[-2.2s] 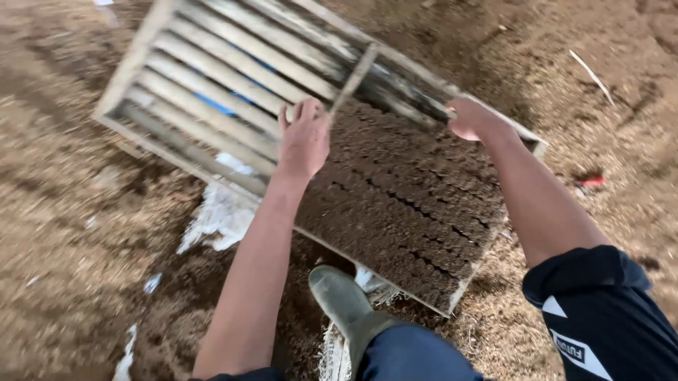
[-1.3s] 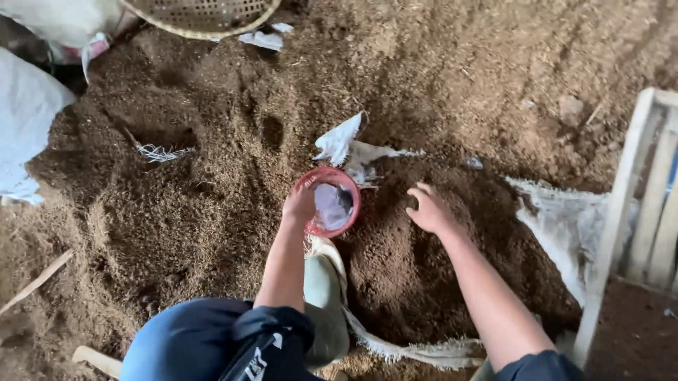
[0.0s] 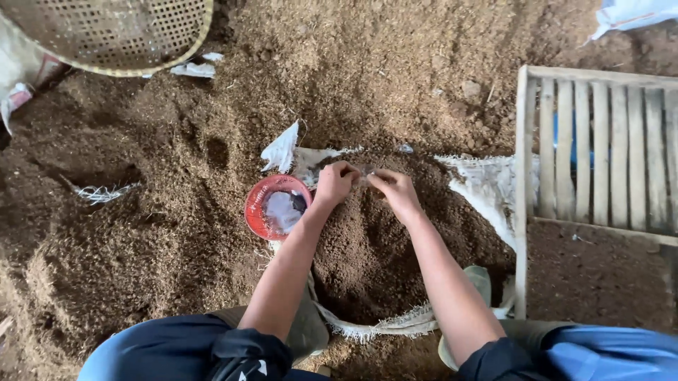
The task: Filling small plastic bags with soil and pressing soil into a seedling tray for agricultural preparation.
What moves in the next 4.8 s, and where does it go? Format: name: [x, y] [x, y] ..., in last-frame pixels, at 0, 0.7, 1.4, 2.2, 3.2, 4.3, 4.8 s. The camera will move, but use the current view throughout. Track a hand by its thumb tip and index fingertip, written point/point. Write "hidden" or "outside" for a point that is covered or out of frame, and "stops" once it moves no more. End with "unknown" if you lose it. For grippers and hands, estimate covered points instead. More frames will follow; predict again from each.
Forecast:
small clear plastic bag: [362, 176] [376, 185] [407, 206] [409, 192] [407, 202] [423, 236] [414, 234]
left hand: [354, 171]/[357, 175] [369, 187]/[369, 194] [356, 203]/[351, 191] [353, 187]/[345, 175] [357, 202]/[358, 191] [368, 224]/[353, 212] [377, 216]/[359, 219]
right hand: [368, 176]/[371, 175] [380, 186]/[383, 186] [415, 206]/[414, 203] [418, 186]/[416, 196] [411, 193]/[406, 202] [423, 238]/[417, 243] [414, 231]/[406, 231]

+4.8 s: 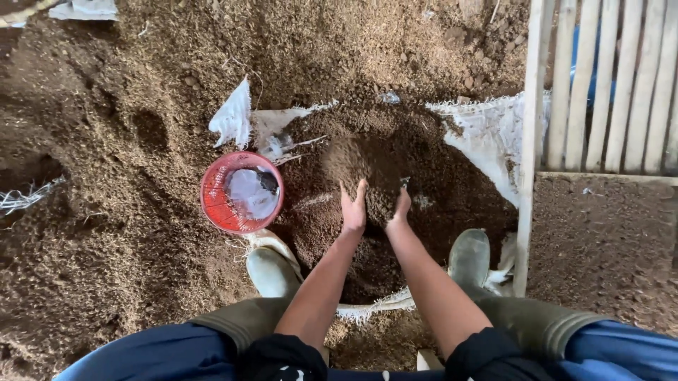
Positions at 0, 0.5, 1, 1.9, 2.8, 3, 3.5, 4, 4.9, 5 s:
small clear plastic bag: [404, 185] [421, 129] [393, 181] [408, 228] [431, 165] [422, 195] [390, 232] [393, 207] [425, 152] [422, 152]
left hand: [364, 181]/[341, 181] [380, 150]/[372, 137] [333, 213]/[325, 198] [333, 234]/[318, 220] [359, 166]/[357, 146] [345, 215]/[335, 196] [355, 235]/[335, 221] [355, 207]/[340, 195] [324, 150]/[315, 136] [330, 147]/[317, 133]
right hand: [404, 184]/[394, 181] [414, 130]/[428, 120] [399, 183]/[394, 184] [417, 231]/[416, 223] [422, 166]/[420, 158] [427, 187]/[422, 191] [398, 237]/[400, 224] [396, 203]/[405, 205] [435, 148]/[434, 159] [431, 148]/[427, 157]

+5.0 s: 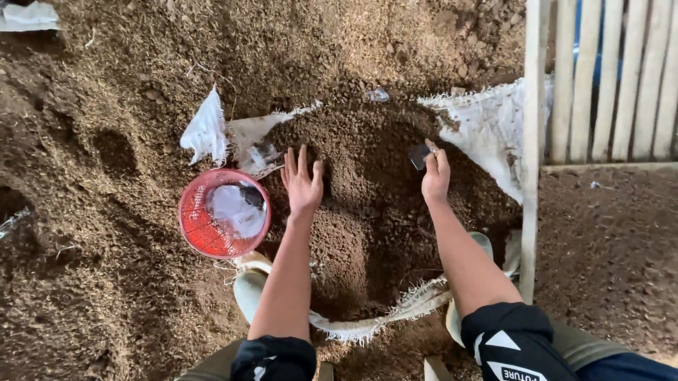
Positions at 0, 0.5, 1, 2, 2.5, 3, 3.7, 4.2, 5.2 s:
small clear plastic bag: [420, 157] [412, 158] [384, 157] [391, 171] [373, 166] [365, 162] [363, 169] [359, 164] [366, 180]
left hand: [319, 161]/[304, 145] [336, 174]/[325, 156] [338, 175]/[323, 154] [352, 175]/[354, 164] [367, 173]/[365, 165] [359, 184]/[352, 187] [353, 183]/[353, 181] [352, 175]/[349, 173] [361, 185]/[359, 179]
right hand: [430, 152]/[426, 161] [408, 158]/[411, 157] [390, 157]/[380, 163] [408, 173]/[408, 172] [389, 184]/[389, 175] [379, 168]/[380, 163] [369, 180]/[368, 179] [371, 176]/[372, 176] [371, 183]/[371, 175]

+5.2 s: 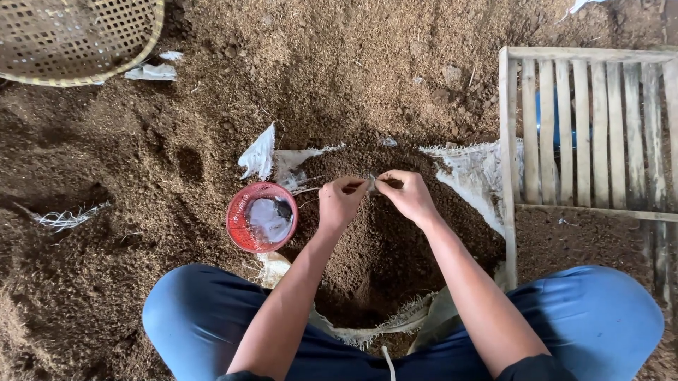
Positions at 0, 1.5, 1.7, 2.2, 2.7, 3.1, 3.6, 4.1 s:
right hand: [374, 185]/[375, 183] [369, 186]/[372, 182] [376, 178]/[374, 177] [375, 181]/[375, 182] [375, 183]/[376, 181] [369, 184]/[375, 187] [364, 186]/[369, 191] [359, 192]/[363, 194]

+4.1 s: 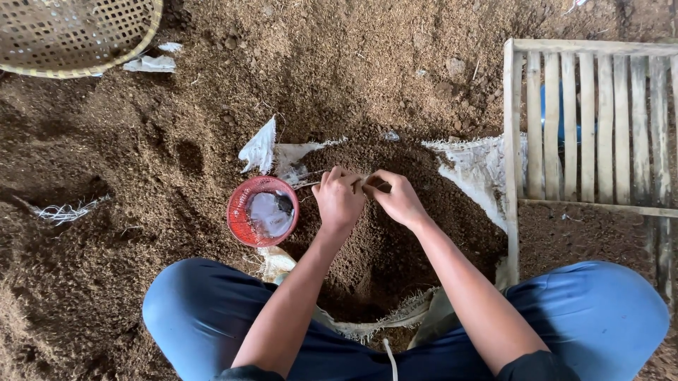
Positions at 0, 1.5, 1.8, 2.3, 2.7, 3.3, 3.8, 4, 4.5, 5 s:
small clear plastic bag: [362, 181] [365, 197] [367, 199] [364, 198] [362, 198] [359, 196] [360, 195] [361, 195] [359, 194] [363, 188]
left hand: [361, 183]/[362, 182] [359, 205]/[357, 198] [354, 205]/[357, 201] [360, 198]/[356, 198] [358, 202]/[357, 199] [352, 202]/[352, 196] [358, 198]/[353, 196] [350, 196]/[353, 197] [349, 197]/[350, 196] [359, 192]/[355, 188]
right hand: [361, 187]/[364, 188] [394, 144]/[386, 162] [387, 137]/[376, 157] [392, 138]/[383, 161] [394, 140]/[389, 153] [352, 204]/[374, 201] [381, 129]/[375, 151] [386, 128]/[377, 152] [367, 193]/[362, 169] [362, 196]/[359, 183]

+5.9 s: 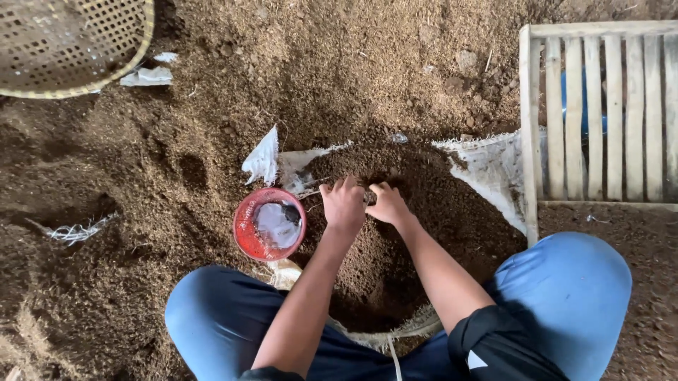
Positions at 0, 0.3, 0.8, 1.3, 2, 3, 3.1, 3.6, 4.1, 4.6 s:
left hand: [359, 202]/[358, 197] [357, 206]/[353, 200] [360, 203]/[362, 201] [365, 204]/[360, 202] [368, 207]/[363, 201] [363, 199]/[361, 200] [365, 198]/[363, 200] [366, 201]/[372, 197] [363, 191]/[367, 195] [363, 189]/[367, 191]
right hand: [362, 208]/[370, 188] [375, 226]/[386, 207] [391, 143]/[389, 168] [389, 143]/[387, 164] [384, 243]/[381, 221] [373, 207]/[371, 195] [367, 203]/[367, 194] [376, 196]/[371, 191] [372, 188]/[372, 184] [372, 187]/[373, 184]

